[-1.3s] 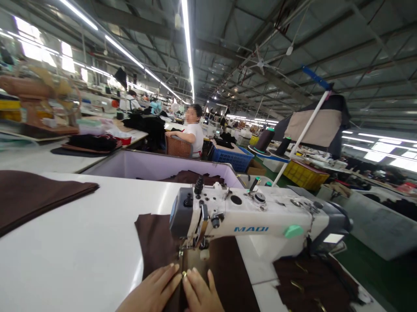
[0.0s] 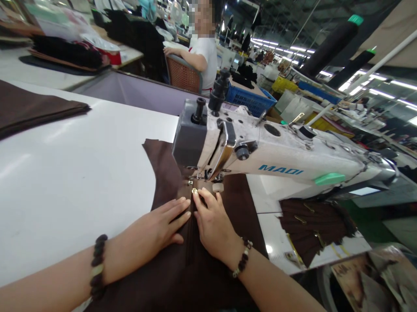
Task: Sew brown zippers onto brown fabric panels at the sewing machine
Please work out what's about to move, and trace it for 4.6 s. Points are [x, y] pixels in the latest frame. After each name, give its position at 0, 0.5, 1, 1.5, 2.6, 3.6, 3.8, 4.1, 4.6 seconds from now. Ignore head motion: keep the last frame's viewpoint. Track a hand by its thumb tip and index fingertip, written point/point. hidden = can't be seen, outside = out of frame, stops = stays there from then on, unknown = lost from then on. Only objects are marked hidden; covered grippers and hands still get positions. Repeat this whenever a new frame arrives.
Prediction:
brown fabric panel with zipper: [190, 236] [190, 226] [191, 234] [193, 235] [195, 215] [194, 208] [195, 203] [196, 199] [196, 197]
left hand: [187, 239]/[192, 214] [187, 220]/[193, 202] [185, 249]/[187, 220] [182, 264]/[191, 240] [185, 238]/[192, 221] [183, 227]/[194, 216] [186, 220]/[194, 209] [187, 206]/[194, 198] [189, 200]/[190, 197]
right hand: [199, 212]/[192, 194] [197, 198]/[193, 182] [197, 228]/[195, 203] [196, 229]/[192, 207] [198, 208]/[193, 190] [196, 206]/[195, 186] [196, 197]/[195, 184] [199, 190]/[196, 191] [202, 186]/[194, 186]

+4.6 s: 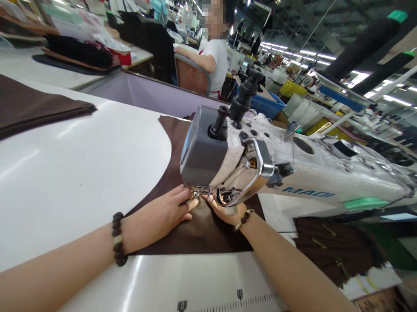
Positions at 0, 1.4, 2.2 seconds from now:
brown fabric panel with zipper: [202, 210] [196, 242] [195, 238]
left hand: [195, 214]/[196, 211] [194, 225]/[195, 201] [191, 230]/[192, 203]
right hand: [209, 197]/[199, 196] [203, 217]/[203, 194] [201, 216]/[202, 195]

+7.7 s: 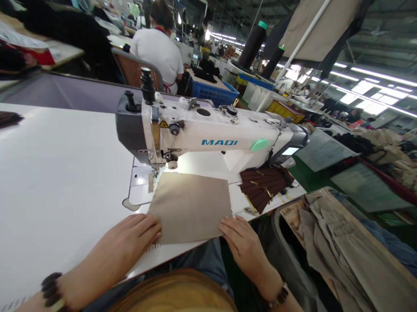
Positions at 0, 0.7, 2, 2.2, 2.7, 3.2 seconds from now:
beige pocket fabric piece: [192, 208] [190, 203] [192, 223] [186, 224] [181, 217] [178, 214]
right hand: [228, 231]/[217, 226] [222, 216]/[221, 223] [170, 211]/[163, 196] [163, 210]/[158, 190] [161, 196]/[156, 178] [163, 196]/[153, 182]

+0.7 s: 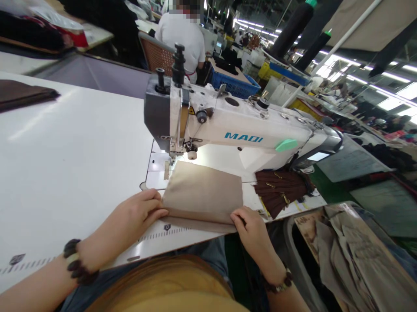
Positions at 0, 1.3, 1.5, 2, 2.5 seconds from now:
beige pocket fabric piece: [203, 196] [203, 216] [197, 216] [193, 208] [192, 205]
left hand: [169, 208]/[162, 215] [179, 190]/[183, 178] [172, 188]/[171, 176] [170, 178]/[167, 171] [165, 259]/[185, 249]
right hand: [234, 215]/[232, 221] [183, 201]/[177, 184] [176, 198]/[173, 178] [175, 184]/[172, 167] [177, 185]/[169, 170]

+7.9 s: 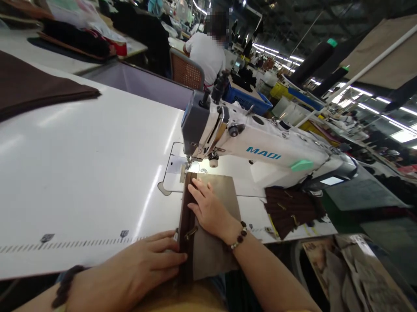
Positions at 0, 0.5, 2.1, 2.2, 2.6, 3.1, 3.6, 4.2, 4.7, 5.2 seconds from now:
beige pocket fabric piece: [212, 236] [207, 234] [207, 221] [209, 221] [209, 220] [209, 220] [205, 219] [216, 179] [217, 179] [217, 194]
brown zipper with brass pull: [188, 225] [185, 227] [187, 211] [188, 211] [189, 211] [189, 212] [186, 212] [194, 192] [193, 192] [187, 210]
brown fabric panel with slit: [29, 85] [29, 85] [29, 85] [29, 85] [29, 85] [29, 85] [29, 85] hidden hidden outside
left hand: [171, 272]/[183, 286] [187, 189]/[192, 186] unknown
right hand: [190, 203]/[187, 186] [191, 204]/[187, 184] [191, 190]/[188, 174] [191, 189]/[188, 173] [191, 191]/[188, 174] [191, 191]/[188, 175] [193, 191]/[187, 175] [196, 192]/[190, 181] [194, 191]/[189, 179] [192, 191]/[185, 176]

